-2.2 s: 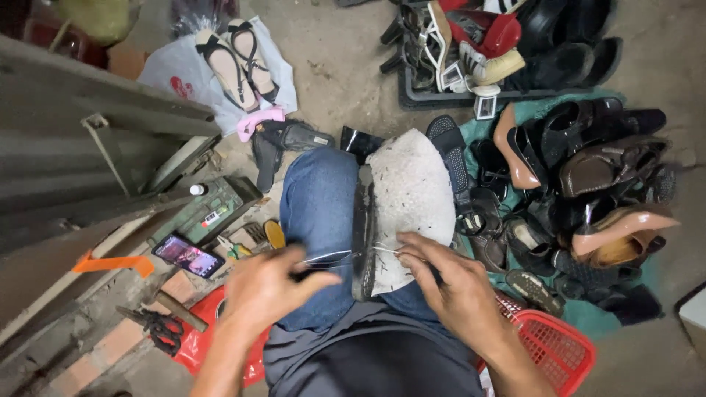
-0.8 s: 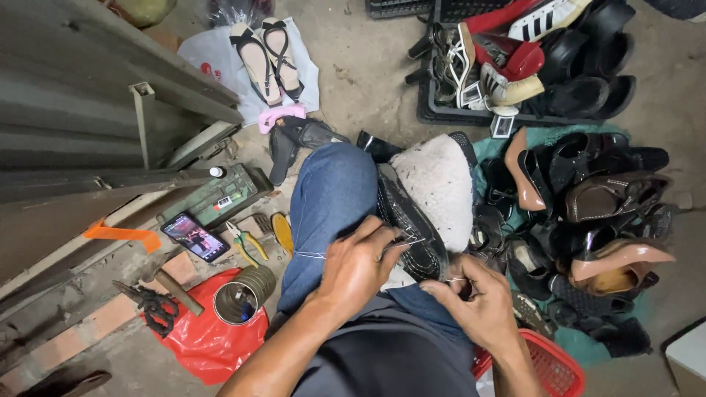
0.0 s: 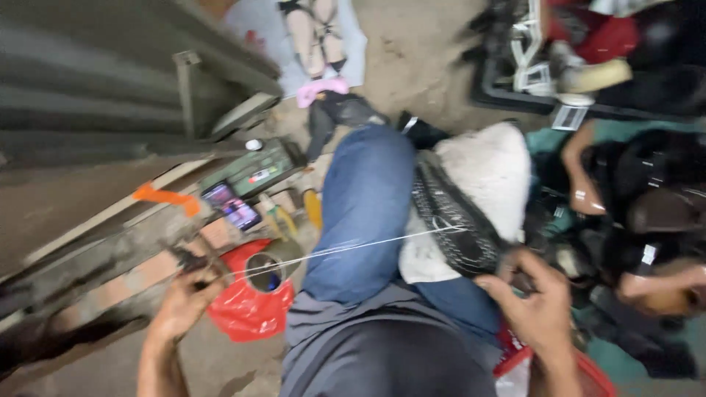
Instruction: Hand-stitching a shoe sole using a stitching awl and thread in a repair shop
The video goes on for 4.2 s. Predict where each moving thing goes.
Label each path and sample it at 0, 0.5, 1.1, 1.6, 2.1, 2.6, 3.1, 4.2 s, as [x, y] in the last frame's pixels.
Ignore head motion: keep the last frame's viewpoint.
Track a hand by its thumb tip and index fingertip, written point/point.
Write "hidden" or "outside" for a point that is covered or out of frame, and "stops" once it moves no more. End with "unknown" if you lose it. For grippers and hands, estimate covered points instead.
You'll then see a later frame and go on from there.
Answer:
white thread: [353, 246] [418, 232] [357, 253] [355, 251] stops
left hand: [225, 285]/[218, 293] [404, 256]/[412, 218] [435, 282]/[461, 249] [440, 281]/[466, 247] [448, 275]/[472, 242] [442, 265]/[462, 240] [437, 272]/[469, 243] [432, 265]/[467, 238]
right hand: [478, 278]/[505, 288] [471, 279]/[502, 296] [525, 255]/[539, 243] [579, 269]/[555, 295] [496, 282]/[487, 252] [519, 263]/[507, 279] [518, 260]/[508, 275] [462, 268]/[491, 248]

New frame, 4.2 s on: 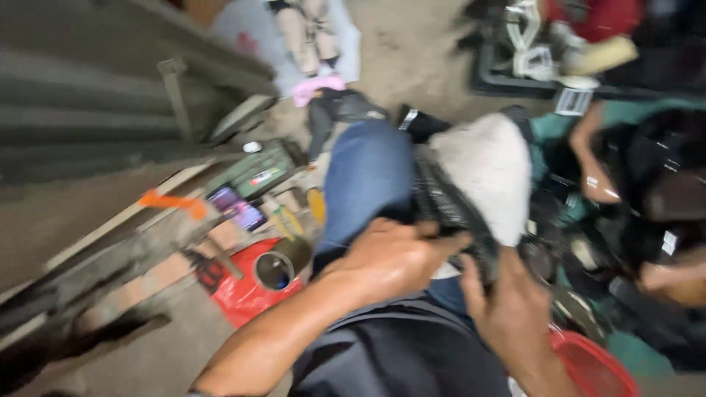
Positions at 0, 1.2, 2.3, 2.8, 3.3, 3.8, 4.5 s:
black sandal with white-stitched sole: [455, 212] [471, 215] stops
left hand: [431, 265]/[467, 236] [235, 210]/[201, 194] [211, 211]/[210, 204] [252, 227]/[236, 215] [232, 209]/[211, 200] [227, 208]/[210, 198] [207, 206]/[206, 197]
right hand: [464, 267]/[493, 246] [486, 268]/[505, 245] stops

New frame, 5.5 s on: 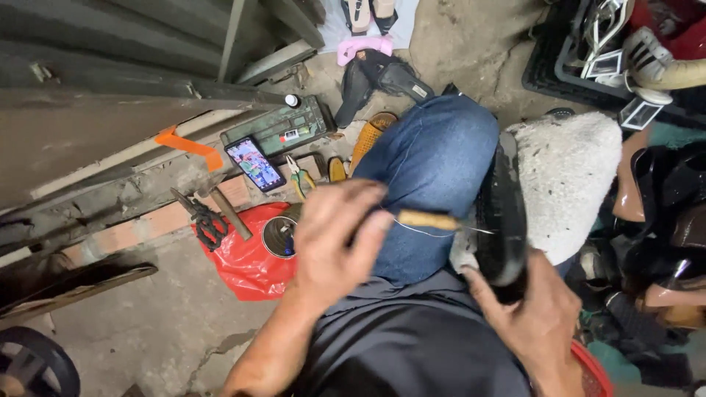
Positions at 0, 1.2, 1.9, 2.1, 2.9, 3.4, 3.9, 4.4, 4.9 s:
black sandal with white-stitched sole: [504, 215] [509, 211] [500, 209] [501, 207] [501, 209] [512, 212] [533, 214] [523, 211] [530, 208]
wooden-handled stitching awl: [430, 221] hidden [401, 228] [389, 231] [462, 239] [453, 243] [443, 248] [432, 253] [276, 208]
white thread: [421, 232] hidden [443, 217] [438, 220] [468, 212] [495, 248] [406, 229] [508, 223] [417, 215]
left hand: [392, 217]/[384, 190] [488, 232]/[485, 231] [446, 248]/[407, 213] [427, 239]/[388, 227] [471, 243]/[476, 224] [490, 277]/[472, 286] [536, 245]/[533, 228] [465, 273]/[458, 270] [285, 211]/[284, 206]
right hand: [473, 273]/[516, 261] [581, 297]/[556, 289] [540, 270]/[554, 236] [538, 277]/[524, 259] [514, 307]/[538, 274] [504, 284]/[537, 268] [565, 285]/[575, 298] [559, 279]/[567, 292] [569, 276]/[577, 287]

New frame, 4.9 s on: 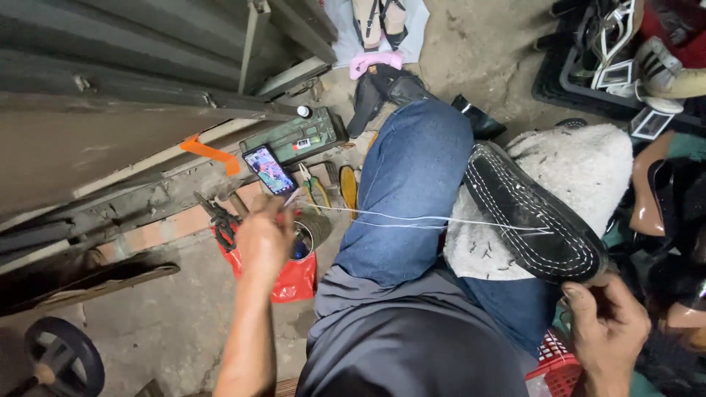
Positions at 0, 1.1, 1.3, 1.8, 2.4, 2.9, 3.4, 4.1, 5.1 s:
black sandal with white-stitched sole: [532, 214] [530, 213] [531, 212] [524, 213] [527, 211] [528, 208] [531, 209] [530, 209] [518, 207]
white thread: [419, 218] [406, 222] [404, 222] [396, 222] [402, 221] [408, 222] [389, 220] stops
left hand: [292, 210]/[291, 205] [499, 282]/[530, 248] [499, 286]/[533, 250] [484, 279]/[525, 249] [501, 286]/[538, 247] [513, 279]/[548, 245] [496, 263]/[534, 230] [507, 255]/[550, 246] [502, 257]/[536, 239]
right hand: [571, 283]/[579, 295] [658, 277]/[670, 286] [617, 271]/[638, 259] [616, 270]/[594, 285] [575, 276]/[573, 249] [582, 275]/[581, 279] [594, 274]/[577, 294] [589, 277]/[566, 281] [519, 267]/[548, 258]

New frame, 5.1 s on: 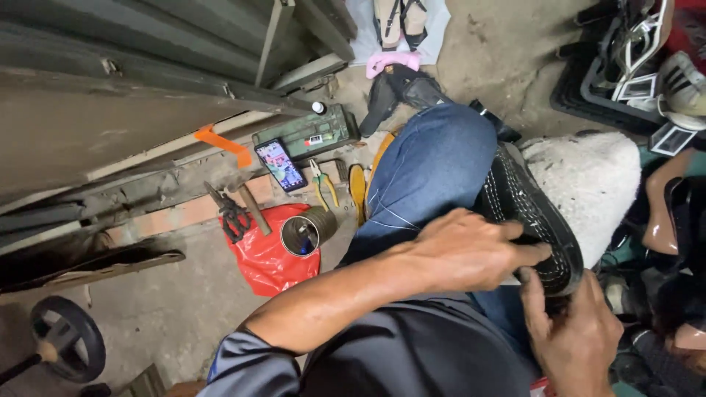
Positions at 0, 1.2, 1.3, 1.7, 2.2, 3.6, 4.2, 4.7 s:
black sandal with white-stitched sole: [532, 218] [516, 220] [515, 221] [500, 215] [505, 222] [533, 221] stops
wooden-handled stitching awl: hidden hidden hidden [405, 228] [454, 258] [482, 244] [492, 251] [502, 258]
white thread: [395, 221] [395, 212] [396, 213] [454, 227] [404, 218] [514, 248] [525, 247] [415, 221]
left hand: [512, 268]/[548, 253] [485, 250]/[490, 249] [491, 255]/[487, 251] [446, 247]/[407, 224] [482, 255]/[497, 235] [520, 258]/[512, 259] [534, 253]/[518, 254] [533, 282]/[533, 279]
right hand: [529, 279]/[559, 273] [543, 266]/[549, 244] [541, 274]/[552, 245] [538, 276]/[548, 250] [556, 341]/[541, 337] [559, 293]/[571, 264] [561, 291]/[557, 285] [567, 293]/[570, 285]

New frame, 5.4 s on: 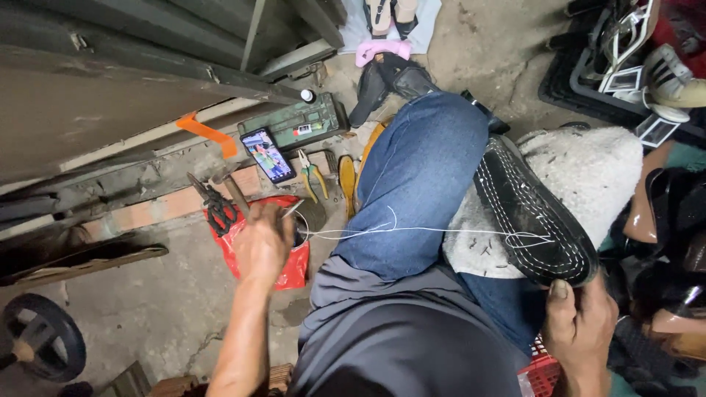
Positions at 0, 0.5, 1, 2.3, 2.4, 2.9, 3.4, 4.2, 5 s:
black sandal with white-stitched sole: [533, 212] [536, 210] [532, 214] [540, 214] [538, 215] [537, 212] [536, 212] [527, 205] [507, 212]
wooden-handled stitching awl: [285, 215] [506, 281] [511, 294] hidden hidden hidden hidden hidden [420, 228]
left hand: [291, 215]/[283, 222] [503, 279]/[514, 266] [513, 295]/[548, 252] [507, 280]/[542, 249] [486, 275]/[531, 248] [499, 276]/[546, 258] [509, 270]/[552, 261] [505, 257]/[543, 244] [486, 250]/[491, 244]
right hand: [563, 284]/[564, 269] [562, 286]/[563, 275] [681, 282]/[665, 299] [579, 287]/[577, 311] [579, 287]/[581, 294] [579, 282]/[564, 298] [575, 280]/[558, 292] [534, 268]/[558, 278] [530, 267]/[537, 259]

